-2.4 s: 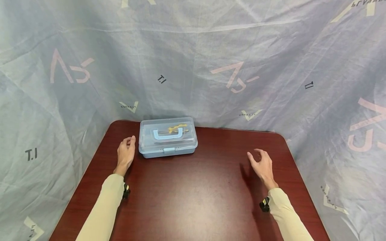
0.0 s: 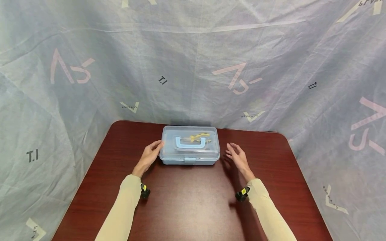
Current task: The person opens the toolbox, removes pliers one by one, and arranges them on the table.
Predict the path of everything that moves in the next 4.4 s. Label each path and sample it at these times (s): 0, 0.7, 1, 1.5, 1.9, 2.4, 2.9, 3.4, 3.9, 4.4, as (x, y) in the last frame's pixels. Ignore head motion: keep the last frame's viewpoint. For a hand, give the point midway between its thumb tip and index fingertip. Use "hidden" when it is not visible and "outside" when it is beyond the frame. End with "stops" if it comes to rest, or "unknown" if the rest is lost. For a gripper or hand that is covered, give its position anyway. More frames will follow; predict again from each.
light blue toolbox with clear lid: (190, 146) (194, 148) (194, 148) (194, 151) (193, 154) (193, 160) (193, 166) (193, 169) stops
left hand: (163, 142) (168, 139) (169, 138) (168, 141) (167, 145) (166, 151) (165, 156) (164, 161) (164, 160) (165, 154)
right hand: (230, 145) (225, 143) (223, 142) (223, 146) (223, 150) (224, 155) (225, 161) (225, 165) (228, 168) (229, 181)

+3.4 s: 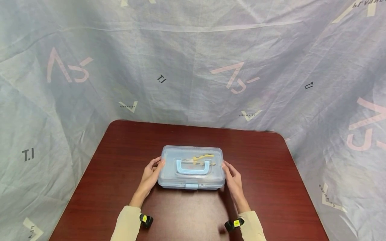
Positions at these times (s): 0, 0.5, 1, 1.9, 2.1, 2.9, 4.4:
left hand: (163, 159) (162, 159) (164, 152) stops
right hand: (223, 163) (226, 166) (227, 180) (199, 191) (195, 189) (193, 191) (194, 195)

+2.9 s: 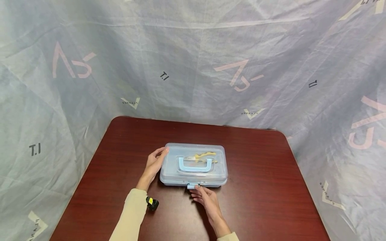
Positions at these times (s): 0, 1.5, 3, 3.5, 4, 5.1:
right hand: (195, 188) (196, 192) (224, 180) (226, 178) (228, 171) (229, 152)

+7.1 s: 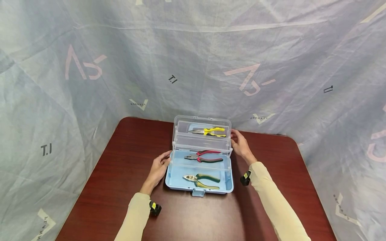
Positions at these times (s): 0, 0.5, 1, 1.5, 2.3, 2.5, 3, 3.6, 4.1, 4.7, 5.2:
yellow-handled needle-nose pliers: (207, 131) (207, 131) (207, 131) (207, 131) (206, 129) (205, 129) (205, 128) (205, 127) (206, 126) (208, 126) (219, 121)
right hand: (231, 134) (228, 138) (227, 139) (232, 135) (215, 124) (212, 124) (207, 127) (205, 126) (205, 127) (210, 126) (220, 120)

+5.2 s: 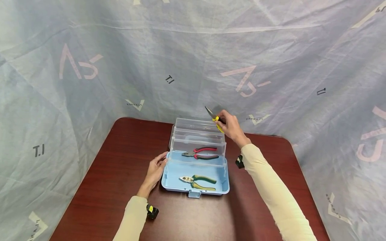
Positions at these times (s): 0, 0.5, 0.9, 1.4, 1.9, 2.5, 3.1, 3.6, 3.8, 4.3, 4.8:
yellow-handled needle-nose pliers: (217, 120) (229, 122) (240, 133) (244, 151) (241, 164) (241, 166) stops
right hand: (217, 120) (231, 122) (242, 133) (246, 151) (244, 164) (243, 166) (245, 162) (236, 150) (231, 147) (214, 148) (200, 152)

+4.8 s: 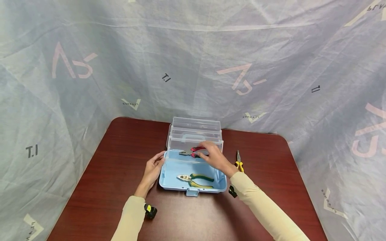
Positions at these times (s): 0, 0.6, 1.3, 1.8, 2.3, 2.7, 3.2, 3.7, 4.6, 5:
red and black pliers: (194, 153) (192, 154) (192, 154) (196, 153) (208, 146) (222, 141) (238, 144) (249, 152) (254, 163) (252, 164)
right hand: (198, 151) (192, 154) (190, 157) (193, 155) (206, 148) (221, 140) (238, 142) (250, 151) (255, 160) (252, 161)

